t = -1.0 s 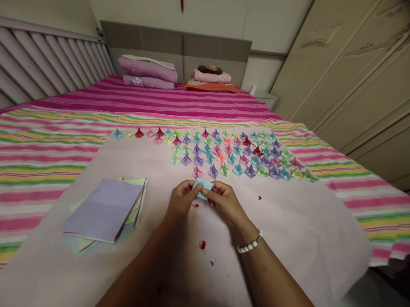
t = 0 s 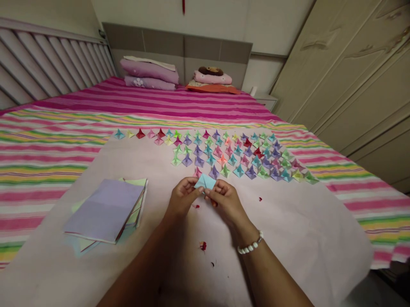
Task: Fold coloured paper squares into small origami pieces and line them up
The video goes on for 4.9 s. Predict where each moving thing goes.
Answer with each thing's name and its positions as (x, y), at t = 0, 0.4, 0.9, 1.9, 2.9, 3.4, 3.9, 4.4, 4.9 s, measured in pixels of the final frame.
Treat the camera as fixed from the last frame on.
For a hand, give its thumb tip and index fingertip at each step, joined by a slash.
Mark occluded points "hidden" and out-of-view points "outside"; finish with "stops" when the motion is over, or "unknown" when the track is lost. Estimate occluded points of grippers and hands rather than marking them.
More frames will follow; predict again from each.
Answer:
left hand: (204, 188)/(200, 183) (203, 187)/(200, 181) (208, 190)/(206, 186) (202, 189)/(204, 190) (203, 187)/(201, 184) (207, 191)/(203, 185) (205, 191)/(206, 189) (201, 193)/(208, 192) (208, 192)/(209, 194)
right hand: (204, 190)/(208, 189) (208, 186)/(205, 174) (207, 188)/(208, 184) (211, 191)/(210, 189) (212, 186)/(208, 178) (212, 187)/(208, 183) (213, 189)/(209, 184) (214, 185)/(211, 182) (210, 187)/(214, 177)

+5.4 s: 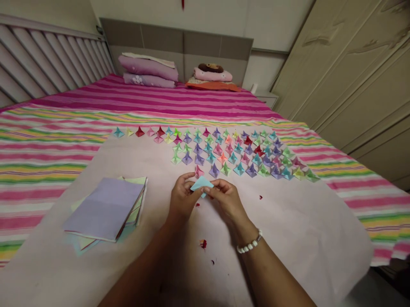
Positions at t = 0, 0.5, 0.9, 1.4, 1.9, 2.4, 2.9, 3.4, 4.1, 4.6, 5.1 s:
light blue origami paper: (202, 184) (205, 181) (206, 182) (208, 184) (206, 189) (208, 191) (205, 188) (206, 191) (207, 187) (206, 185) (205, 180)
left hand: (206, 186)/(195, 174) (209, 187)/(203, 181) (204, 185)/(203, 183) (203, 182)/(203, 181) (203, 188)/(204, 185) (207, 189)/(203, 189) (208, 190)/(201, 179) (207, 187)/(206, 189) (202, 181)/(203, 182) (200, 181)/(202, 181) (205, 185)/(199, 172)
right hand: (205, 188)/(208, 185) (213, 181)/(213, 184) (212, 188)/(209, 172) (211, 186)/(213, 185) (209, 189)/(209, 186) (212, 190)/(212, 186) (206, 188)/(208, 184) (207, 186)/(210, 190) (213, 179)/(214, 189) (212, 181)/(209, 180) (211, 183)/(211, 177)

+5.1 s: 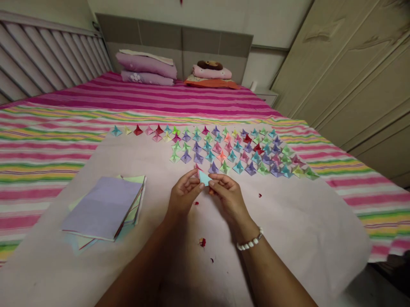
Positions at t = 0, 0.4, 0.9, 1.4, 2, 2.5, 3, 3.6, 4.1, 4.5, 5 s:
light blue origami paper: (204, 178) (205, 184) (206, 185) (208, 183) (204, 187) (209, 185) (204, 183) (199, 183) (201, 186) (199, 189) (201, 182)
left hand: (204, 183)/(198, 171) (202, 182)/(201, 177) (204, 184)/(204, 178) (207, 187)/(207, 180) (203, 191)/(201, 174) (203, 193)/(212, 188) (207, 189)/(209, 185) (202, 185)/(190, 170) (200, 181)/(198, 190) (197, 180)/(195, 196) (203, 184)/(203, 185)
right hand: (209, 182)/(210, 176) (210, 181)/(209, 183) (210, 181)/(208, 180) (207, 187)/(205, 181) (206, 189)/(196, 183) (211, 186)/(208, 179) (211, 180)/(206, 184) (201, 188)/(202, 187) (199, 190)/(203, 195) (197, 190)/(202, 203) (202, 187)/(203, 193)

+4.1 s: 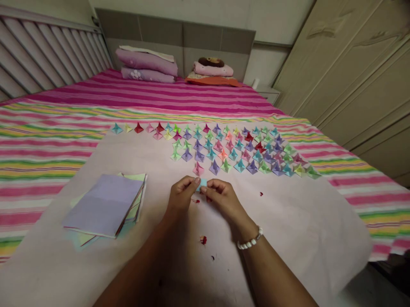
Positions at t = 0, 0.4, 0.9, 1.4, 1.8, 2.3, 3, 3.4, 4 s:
left hand: (201, 179)/(199, 188) (198, 178)/(196, 194) (204, 182)/(204, 183) (208, 187)/(200, 182) (208, 187)/(200, 183) (208, 188)/(204, 185) (204, 187)/(204, 184) (206, 184)/(204, 185) (208, 185)/(203, 174)
right hand: (200, 188)/(204, 193) (199, 188)/(203, 201) (203, 185)/(205, 191) (209, 182)/(211, 177) (207, 186)/(209, 179) (207, 186)/(209, 183) (210, 186)/(210, 185) (209, 187)/(209, 185) (209, 183)/(209, 176)

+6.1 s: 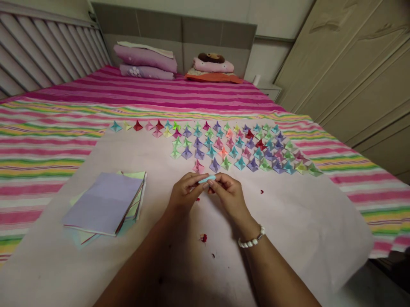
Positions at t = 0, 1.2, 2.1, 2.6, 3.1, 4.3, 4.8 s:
light blue origami paper: (206, 180) (204, 183) (205, 185) (211, 182) (209, 184) (202, 189) (203, 189)
left hand: (207, 184)/(209, 175) (206, 182)/(206, 182) (200, 177)/(200, 187) (205, 184)/(208, 181) (203, 187)/(208, 184) (198, 188)/(202, 189) (198, 189)/(202, 187)
right hand: (208, 181)/(209, 185) (208, 182)/(212, 185) (209, 179)/(213, 189) (215, 177)/(217, 187) (214, 182)/(218, 191) (205, 189)/(202, 188) (209, 190)/(207, 191)

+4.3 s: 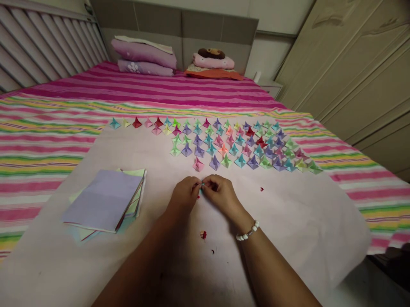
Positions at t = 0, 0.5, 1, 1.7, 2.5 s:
right hand: (205, 186)/(201, 186) (208, 187)/(207, 188) (211, 186)/(207, 188) (212, 186)/(208, 188) (213, 190)/(203, 187)

